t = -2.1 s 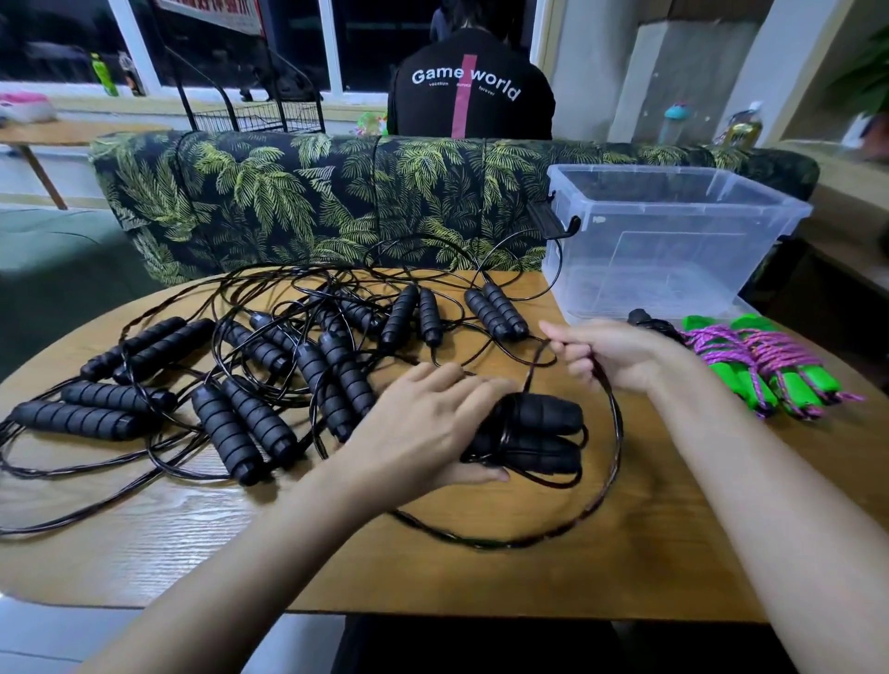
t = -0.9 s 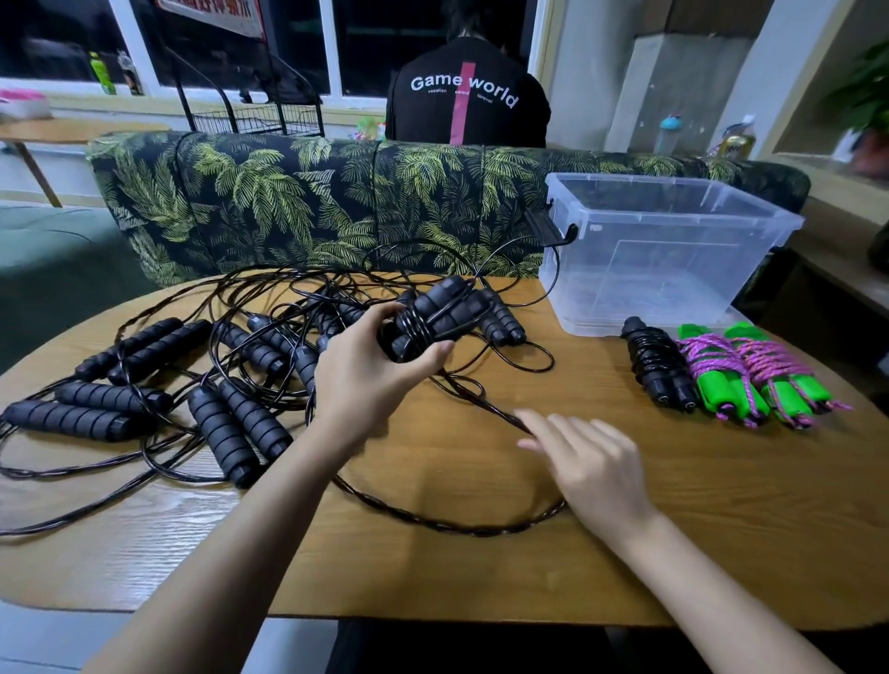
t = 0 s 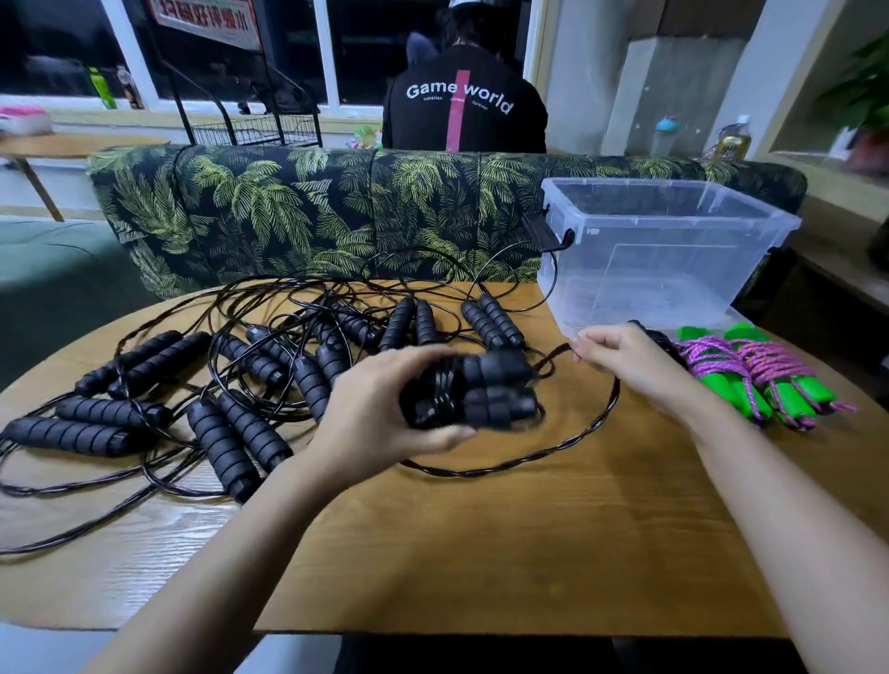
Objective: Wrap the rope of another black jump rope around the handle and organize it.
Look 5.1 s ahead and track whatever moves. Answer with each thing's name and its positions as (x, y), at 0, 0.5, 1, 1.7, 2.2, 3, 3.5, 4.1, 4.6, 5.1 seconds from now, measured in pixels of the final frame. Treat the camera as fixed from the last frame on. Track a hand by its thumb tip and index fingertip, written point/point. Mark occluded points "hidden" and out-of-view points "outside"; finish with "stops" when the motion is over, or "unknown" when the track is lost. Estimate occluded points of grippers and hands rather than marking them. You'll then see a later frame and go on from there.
black jump rope with foam handles: (461, 391) (450, 372) (458, 359) (498, 395) (542, 336) (510, 336) (495, 364) (525, 358) (502, 362) (501, 363)
left hand: (477, 427)/(459, 351) (464, 417)/(416, 352) (476, 391)/(428, 332) (482, 350)/(470, 344) (552, 410)/(555, 390) (493, 350)/(508, 350) (502, 384)/(491, 383) (496, 365)/(488, 353) (488, 356)/(476, 344) (487, 358)/(479, 337)
right hand: (564, 336)/(572, 370) (488, 378)/(488, 400) (462, 424)/(460, 413) (496, 427)/(484, 347) (559, 352)/(551, 336) (532, 346)/(518, 346) (474, 412)/(496, 333) (499, 385)/(535, 323) (502, 379)/(519, 328) (513, 376)/(511, 330)

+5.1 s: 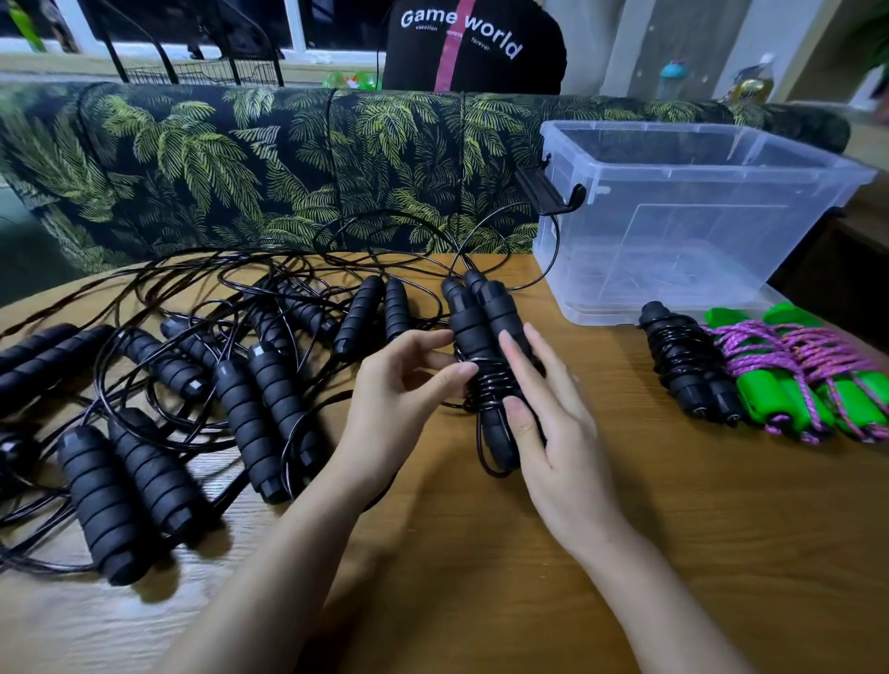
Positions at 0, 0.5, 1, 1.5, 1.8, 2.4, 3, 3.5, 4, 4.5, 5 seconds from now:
black jump rope with foam handles: (492, 372) (510, 369) (501, 375) (486, 380) (496, 378) (508, 376) (518, 378) (516, 375) (487, 385) (489, 386) (497, 383)
left hand: (472, 367)/(462, 334) (495, 397)/(486, 341) (479, 372)/(466, 325) (481, 375)/(468, 337) (471, 372)/(468, 329) (472, 374)/(467, 314) (503, 394)/(488, 327) (499, 394)/(493, 332) (480, 376)/(469, 324) (484, 366)/(473, 331) (468, 364)/(451, 314)
right hand: (509, 393)/(507, 326) (492, 419)/(531, 327) (489, 406)/(523, 328) (459, 424)/(497, 333) (480, 409)/(515, 325) (510, 389)/(537, 321) (459, 441)/(549, 336) (483, 413)/(534, 328) (474, 420)/(491, 334) (477, 413)/(502, 333) (509, 392)/(517, 330)

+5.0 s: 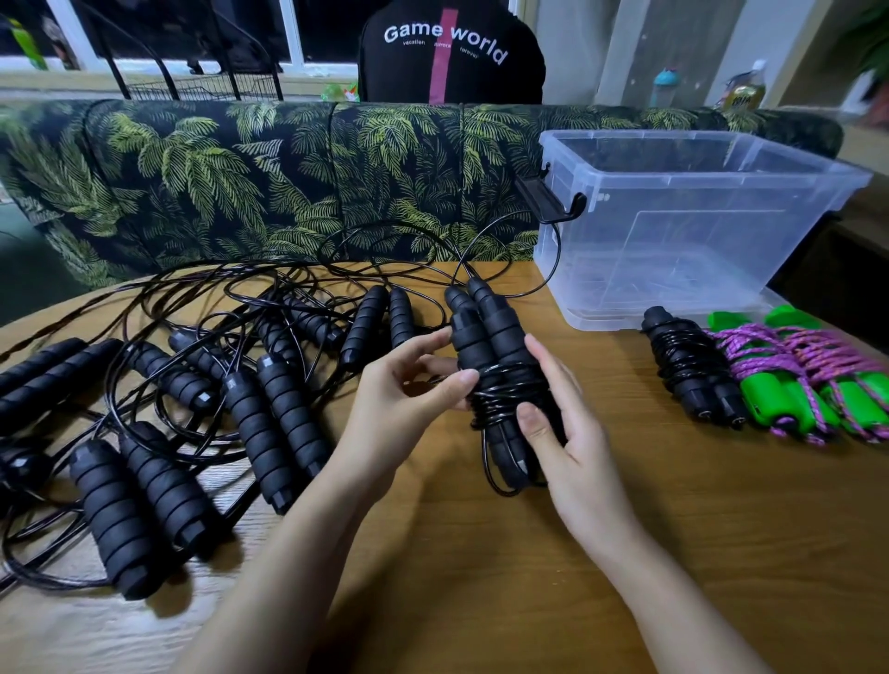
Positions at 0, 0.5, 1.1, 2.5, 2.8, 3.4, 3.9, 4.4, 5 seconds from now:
left hand: (476, 373)/(458, 323) (501, 395)/(470, 333) (484, 384)/(477, 332) (472, 383)/(461, 352) (475, 388)/(471, 348) (487, 384)/(453, 343) (523, 415)/(471, 356) (491, 390)/(473, 343) (493, 384)/(472, 338)
right hand: (518, 399)/(524, 338) (467, 444)/(516, 340) (475, 438)/(528, 341) (487, 421)/(526, 332) (497, 422)/(521, 332) (471, 430)/(507, 332) (454, 454)/(525, 338) (472, 437)/(528, 337) (463, 439)/(508, 344)

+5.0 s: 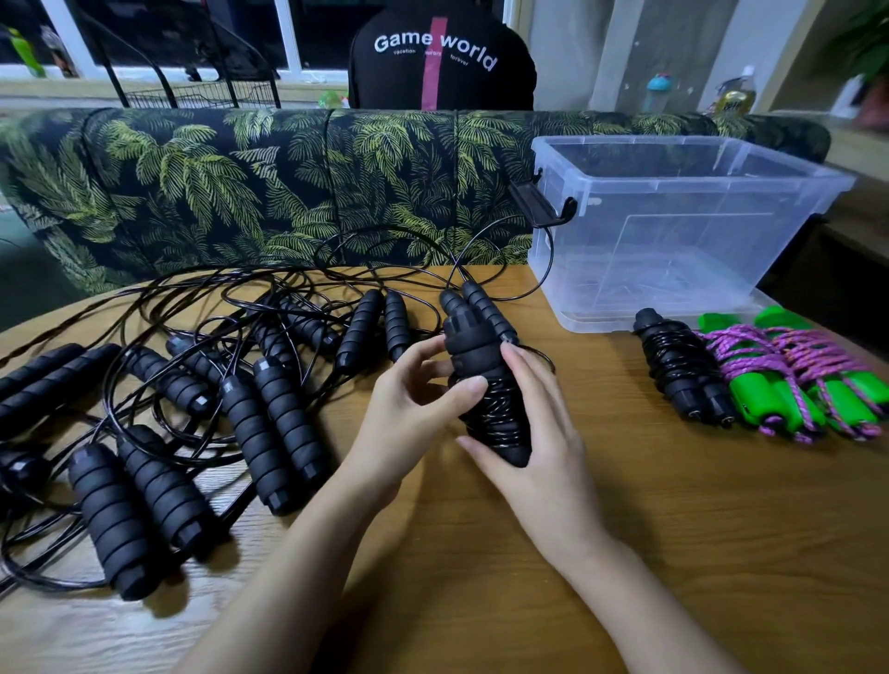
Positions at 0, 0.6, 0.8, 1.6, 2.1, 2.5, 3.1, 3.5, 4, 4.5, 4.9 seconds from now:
black jump rope with foam handles: (490, 391) (501, 392) (500, 392) (495, 387) (513, 386) (499, 407) (493, 401) (491, 407) (505, 405) (487, 414) (483, 412)
left hand: (484, 385)/(465, 340) (470, 382)/(456, 348) (469, 385)/(452, 351) (477, 384)/(463, 355) (477, 397)/(478, 367) (474, 397)/(487, 356) (485, 386)/(472, 357) (454, 366)/(447, 346) (458, 359)/(469, 368) (442, 355)/(432, 374) (449, 362)/(436, 383)
right hand: (457, 439)/(500, 346) (474, 426)/(521, 337) (474, 428)/(510, 345) (461, 434)/(515, 342) (487, 427)/(534, 343) (472, 435)/(498, 353) (462, 434)/(505, 337) (471, 429)/(493, 347) (496, 413)/(500, 351) (484, 427)/(484, 357) (460, 441)/(494, 346)

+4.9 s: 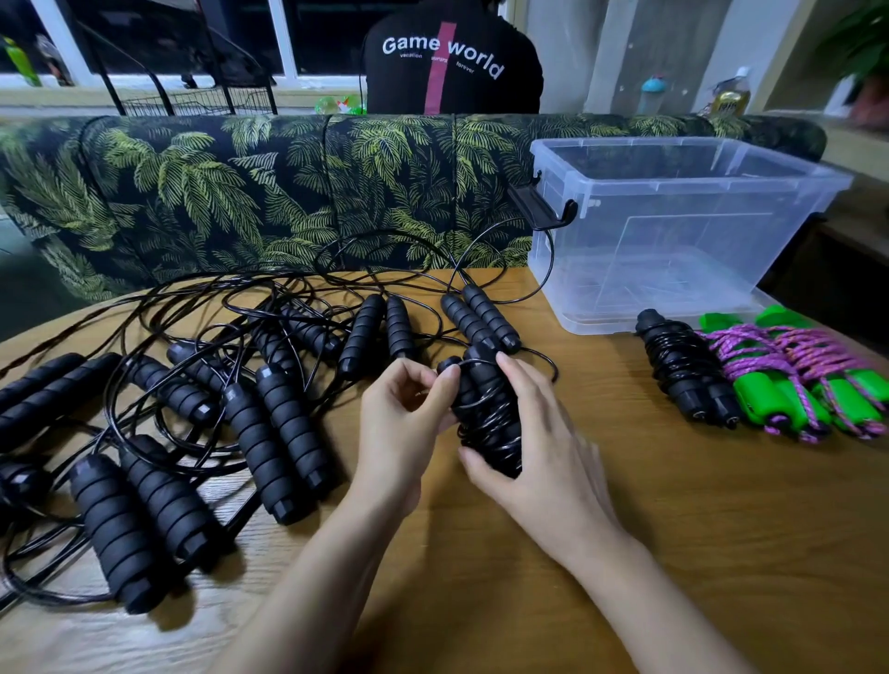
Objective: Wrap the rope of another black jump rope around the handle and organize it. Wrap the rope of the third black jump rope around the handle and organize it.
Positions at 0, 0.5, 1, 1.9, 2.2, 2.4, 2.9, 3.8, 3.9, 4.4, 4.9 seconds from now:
black jump rope with foam handles: (489, 417) (493, 413) (489, 418) (490, 428) (509, 418) (506, 402) (620, 333) (634, 360) stops
black jump rope with foam handles: (479, 318) (479, 318) (479, 318) (479, 318) (479, 318) (479, 318) (479, 318) (479, 318) (479, 318) (481, 327) (410, 517)
left hand: (453, 367)/(441, 387) (446, 371)/(460, 347) (432, 372)/(450, 352) (443, 399)/(460, 388) (455, 390)/(485, 385) (475, 390)/(473, 347) (468, 405)/(455, 351) (490, 354)/(479, 307) (500, 357)/(493, 307) (486, 380)/(487, 343) (398, 524)/(396, 516)
right hand: (466, 446)/(499, 350) (473, 436)/(495, 357) (465, 444)/(484, 360) (462, 462)/(472, 369) (480, 437)/(504, 362) (476, 429)/(510, 337) (592, 352)/(629, 286) (532, 334)/(534, 295) (518, 327)/(519, 298) (501, 342)/(511, 327) (418, 564)/(428, 531)

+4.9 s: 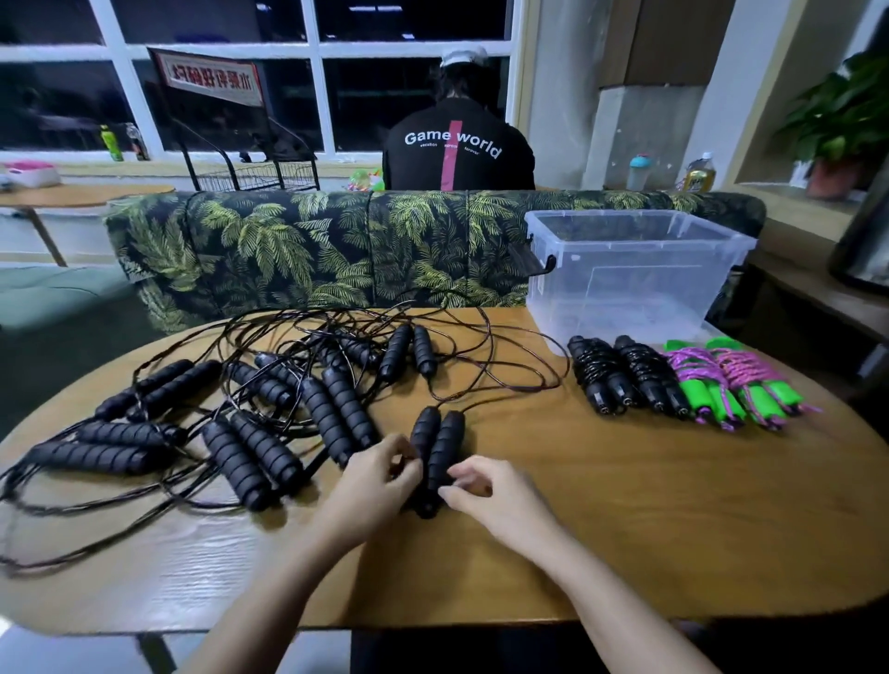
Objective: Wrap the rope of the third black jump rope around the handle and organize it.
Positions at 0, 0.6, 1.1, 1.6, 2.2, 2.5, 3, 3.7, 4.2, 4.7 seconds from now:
black jump rope with foam handles: (433, 456) (479, 473) (472, 472) (476, 468) (464, 414) (464, 411) (464, 412) (464, 411) (489, 418) (468, 374)
left hand: (426, 460)/(424, 457) (458, 507)/(476, 440) (458, 512)/(466, 468) (469, 499)/(474, 462) (454, 443)/(448, 417) (459, 437)/(459, 412) (455, 441)/(456, 411) (458, 438)/(444, 389) (452, 489)/(440, 391) (465, 408)/(437, 345)
right hand: (439, 485)/(445, 472) (550, 458)/(549, 448) (537, 471)/(536, 455) (551, 459)/(553, 457) (542, 448)/(559, 452) (472, 462)/(476, 469) (474, 469)/(486, 477) (550, 441)/(564, 455) (468, 356)/(487, 380) (488, 426)/(483, 446)

